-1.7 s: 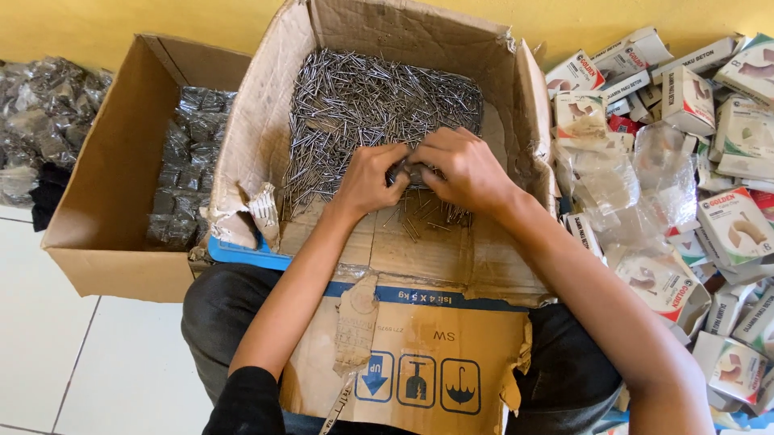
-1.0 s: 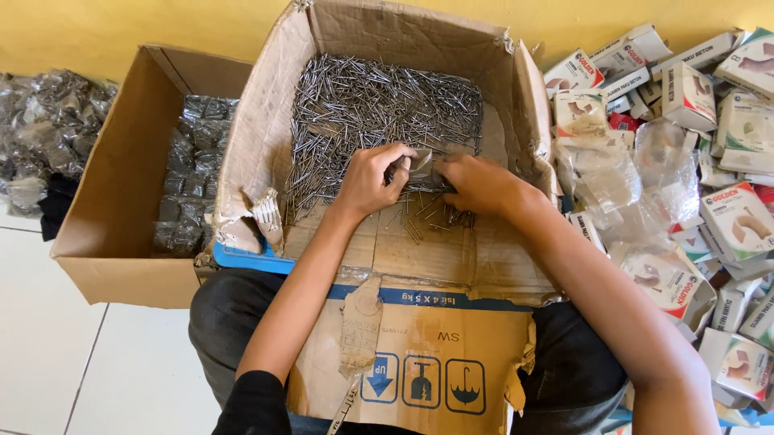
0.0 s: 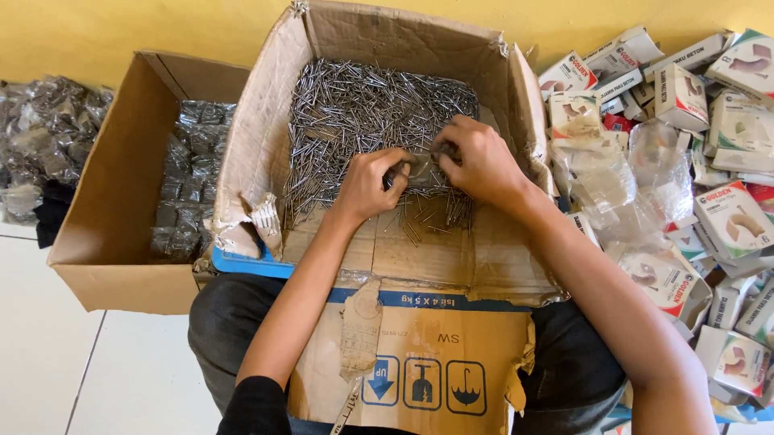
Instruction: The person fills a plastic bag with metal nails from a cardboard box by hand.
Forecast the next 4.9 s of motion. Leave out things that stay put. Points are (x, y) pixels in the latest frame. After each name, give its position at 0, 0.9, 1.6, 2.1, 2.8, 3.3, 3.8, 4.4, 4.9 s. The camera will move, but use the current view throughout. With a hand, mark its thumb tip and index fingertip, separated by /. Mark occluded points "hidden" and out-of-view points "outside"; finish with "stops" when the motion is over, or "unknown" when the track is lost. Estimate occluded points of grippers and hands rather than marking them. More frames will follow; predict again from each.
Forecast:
small bunch of metal nails: (443, 151) (422, 165) hidden hidden hidden hidden hidden hidden hidden
small bunch of metal nails: hidden hidden hidden hidden (437, 150) (426, 161) (414, 168) hidden hidden
right hand: (443, 158)/(438, 149) (421, 173)/(417, 158) (446, 160)/(442, 145) (448, 199)/(451, 188) (440, 161)/(436, 144) (425, 163)/(421, 154) (421, 167)/(420, 165) (442, 203)/(439, 189) (450, 181)/(446, 170)

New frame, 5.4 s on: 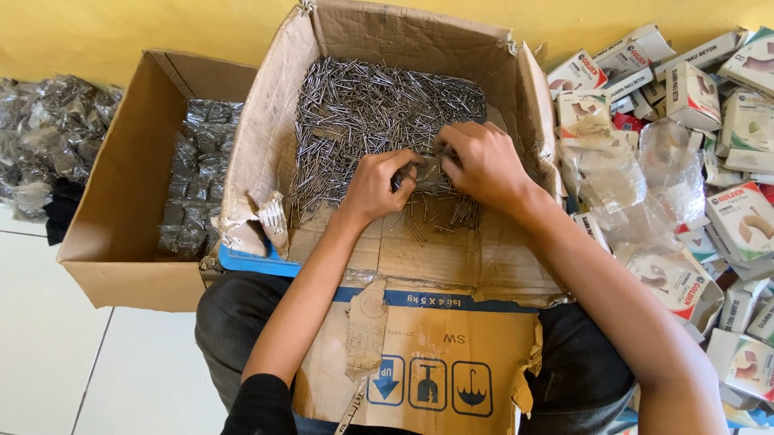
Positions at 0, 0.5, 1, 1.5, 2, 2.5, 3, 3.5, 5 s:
small bunch of metal nails: (444, 152) (425, 167) hidden hidden hidden hidden hidden hidden hidden
small bunch of metal nails: hidden hidden hidden hidden hidden hidden (446, 147) (426, 169) hidden
right hand: (445, 160)/(444, 147) (428, 167)/(425, 159) (446, 162)/(444, 148) (453, 198)/(451, 185) (455, 195)/(455, 177) (457, 171)/(443, 149) (444, 154)/(443, 144) (429, 167)/(426, 166) (442, 161)/(437, 148)

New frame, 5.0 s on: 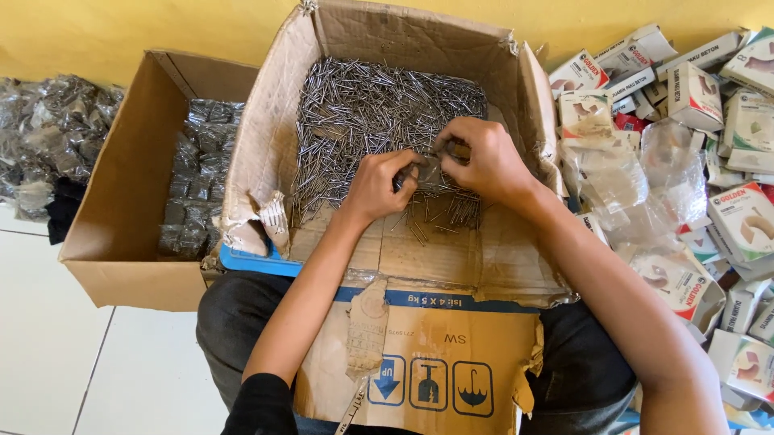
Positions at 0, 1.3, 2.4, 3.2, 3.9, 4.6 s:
small bunch of metal nails: hidden hidden (447, 162) (428, 168) hidden hidden
right hand: (443, 161)/(438, 148) (451, 168)/(449, 154) (451, 171)/(446, 158) (434, 170)/(429, 164) (448, 202)/(453, 192) (450, 168)/(443, 149)

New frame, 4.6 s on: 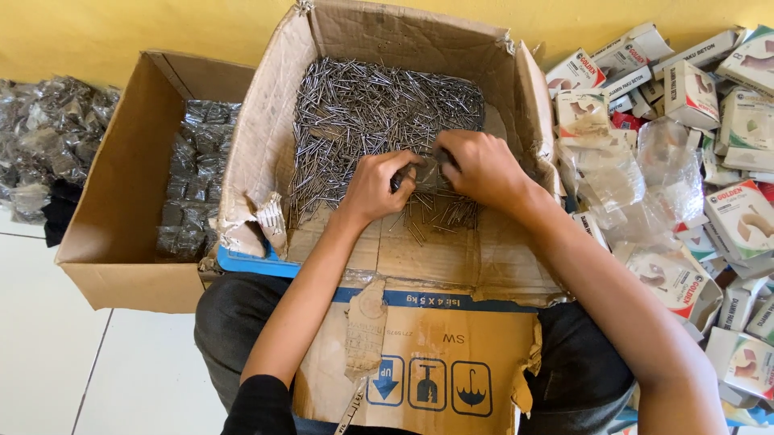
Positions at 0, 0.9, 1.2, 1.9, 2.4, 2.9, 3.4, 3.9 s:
small bunch of metal nails: hidden hidden hidden hidden (441, 143) (424, 166) hidden hidden
right hand: (447, 167)/(440, 149) (450, 190)/(446, 170) (448, 205)/(446, 192) (450, 178)/(443, 173) (444, 155)/(433, 131) (429, 170)/(422, 161) (449, 195)/(447, 173) (452, 204)/(453, 195)

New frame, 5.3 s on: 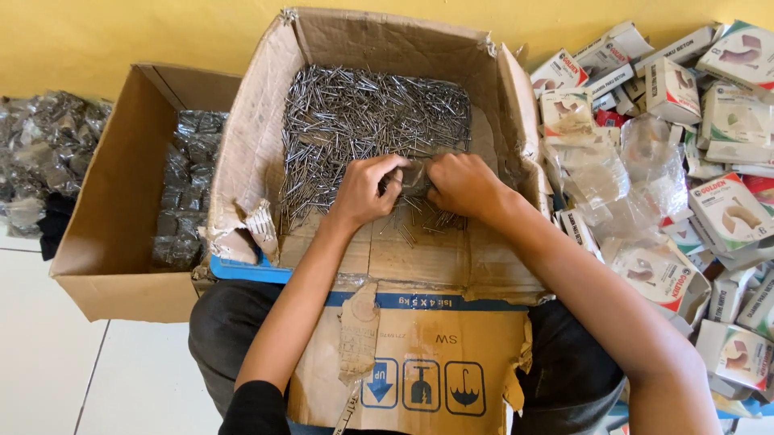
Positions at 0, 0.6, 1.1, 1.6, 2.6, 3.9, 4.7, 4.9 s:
small bunch of metal nails: hidden (419, 154) (408, 175) hidden hidden hidden hidden hidden
right hand: (430, 195)/(444, 183) (420, 161)/(415, 154) (416, 177)/(411, 171) (437, 195)/(434, 169) (435, 204)/(441, 195) (411, 166)/(406, 159) (433, 232)/(431, 195) (442, 220)/(440, 197)

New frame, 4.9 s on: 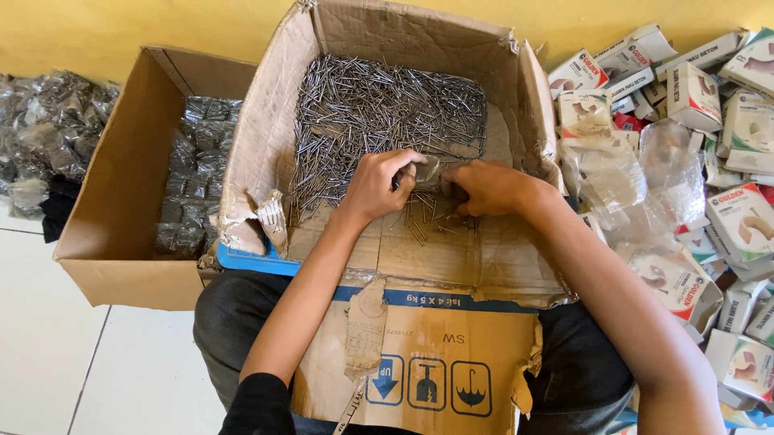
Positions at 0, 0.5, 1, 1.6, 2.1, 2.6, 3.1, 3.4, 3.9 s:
small bunch of metal nails: hidden hidden (445, 150) (429, 161) hidden hidden hidden hidden hidden
small bunch of metal nails: hidden hidden hidden hidden hidden hidden (444, 144) (432, 154) hidden
right hand: (455, 218)/(453, 194) (456, 189)/(452, 176) (447, 158)/(443, 146) (432, 161)/(432, 156) (448, 206)/(452, 189) (452, 199)/(452, 186) (444, 146)/(441, 136) (432, 150)/(430, 146) (452, 192)/(457, 168)

